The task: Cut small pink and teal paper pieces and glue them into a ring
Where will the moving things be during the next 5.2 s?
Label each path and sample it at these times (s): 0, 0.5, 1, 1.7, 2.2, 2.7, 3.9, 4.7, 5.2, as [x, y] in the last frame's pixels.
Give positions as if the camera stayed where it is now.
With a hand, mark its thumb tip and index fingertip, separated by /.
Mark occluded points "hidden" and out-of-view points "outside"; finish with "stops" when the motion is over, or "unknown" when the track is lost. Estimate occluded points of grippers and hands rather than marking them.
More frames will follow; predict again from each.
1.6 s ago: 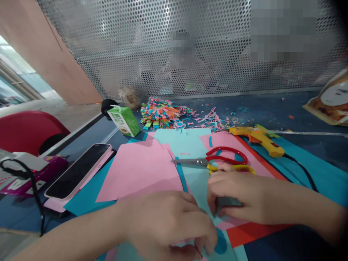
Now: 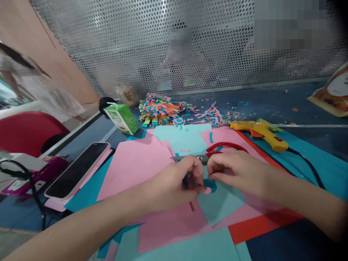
small pink paper circle: [208, 191] [210, 185] [209, 184] [210, 184] [211, 184] [210, 184] [211, 188] stops
left hand: [204, 190]/[200, 180] [206, 185]/[204, 175] [207, 186]/[205, 178] [202, 199]/[208, 199] [202, 202]/[208, 201] [201, 205]/[207, 201] [202, 211]/[206, 208] [198, 212]/[199, 212] [200, 212]/[198, 212]

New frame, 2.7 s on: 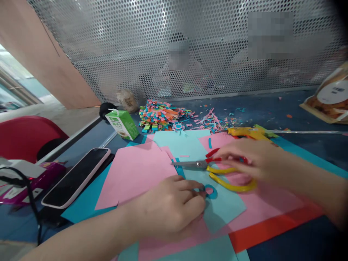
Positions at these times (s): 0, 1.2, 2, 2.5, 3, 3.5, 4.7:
small pink paper circle: [209, 191] [211, 194] [211, 194] [211, 194] [214, 196] [213, 199] [212, 192]
left hand: [202, 212]/[207, 208] [202, 218]/[206, 216] [199, 220]/[199, 220] [200, 219]/[198, 220] [202, 211]/[201, 211] [203, 204]/[196, 201] [203, 196]/[195, 189]

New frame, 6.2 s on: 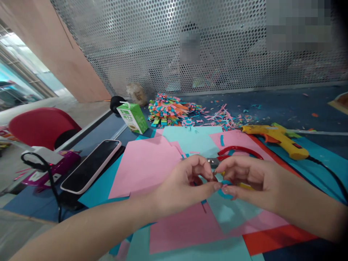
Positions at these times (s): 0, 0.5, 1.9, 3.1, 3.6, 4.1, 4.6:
scissors with red and yellow handles: [221, 160] [221, 160] [221, 160] [221, 160] [221, 160] [221, 162] [227, 155]
small teal paper circle: [227, 190] [226, 189] [229, 198] [204, 172] [191, 166] [187, 161] [196, 164]
small pink paper circle: [226, 189] [225, 188] [228, 196] [203, 170] [200, 168] [197, 166] [195, 163]
left hand: [233, 187]/[209, 179] [234, 188]/[210, 177] [221, 193]/[211, 183] [202, 167]/[195, 162] [193, 171]/[191, 161] [188, 166]/[193, 151] [192, 178]/[179, 169]
right hand: [220, 193]/[218, 176] [221, 189]/[216, 176] [221, 192]/[216, 179] [228, 176]/[216, 167] [227, 166]/[227, 173] [228, 176]/[220, 153] [234, 167]/[222, 153]

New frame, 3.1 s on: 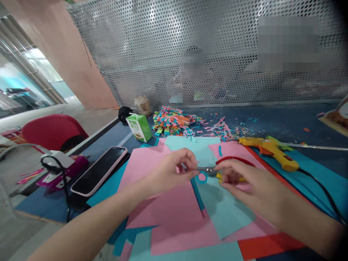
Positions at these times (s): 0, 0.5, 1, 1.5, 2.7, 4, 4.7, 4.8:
scissors with red and yellow handles: [219, 170] [219, 170] [220, 171] [225, 165] [228, 169] stops
small teal paper circle: [202, 178] [191, 173] [188, 168] [196, 171] stops
small pink paper circle: [202, 177] [199, 175] [197, 173] stops
pink paper sheet: [160, 186] [160, 186] [160, 186] [160, 186] [166, 185] stops
left hand: [202, 175]/[195, 170] [193, 178]/[192, 169] [188, 174]/[194, 159] [192, 185]/[180, 177] [187, 165]/[195, 161] [196, 179]/[199, 181] [192, 175]/[211, 171] [192, 175]/[213, 171]
right hand: [225, 184]/[215, 175] [224, 174]/[224, 180] [226, 185]/[219, 163] [230, 176]/[220, 162] [225, 179]/[221, 169] [219, 201]/[211, 207] [212, 210]/[200, 200] [212, 208]/[199, 201]

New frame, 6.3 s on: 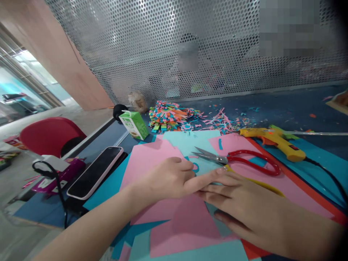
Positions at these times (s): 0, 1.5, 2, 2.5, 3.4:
pink paper sheet: [164, 181] [168, 173] [169, 173] [168, 174] [164, 177]
left hand: [195, 175]/[217, 168] [193, 169]/[211, 158] [202, 182]/[235, 178] [197, 174]/[222, 159] [188, 167]/[184, 136]
right hand: [213, 207]/[199, 201] [217, 216]/[195, 201] [224, 215]/[209, 212] [217, 211]/[196, 200] [208, 179]/[190, 179]

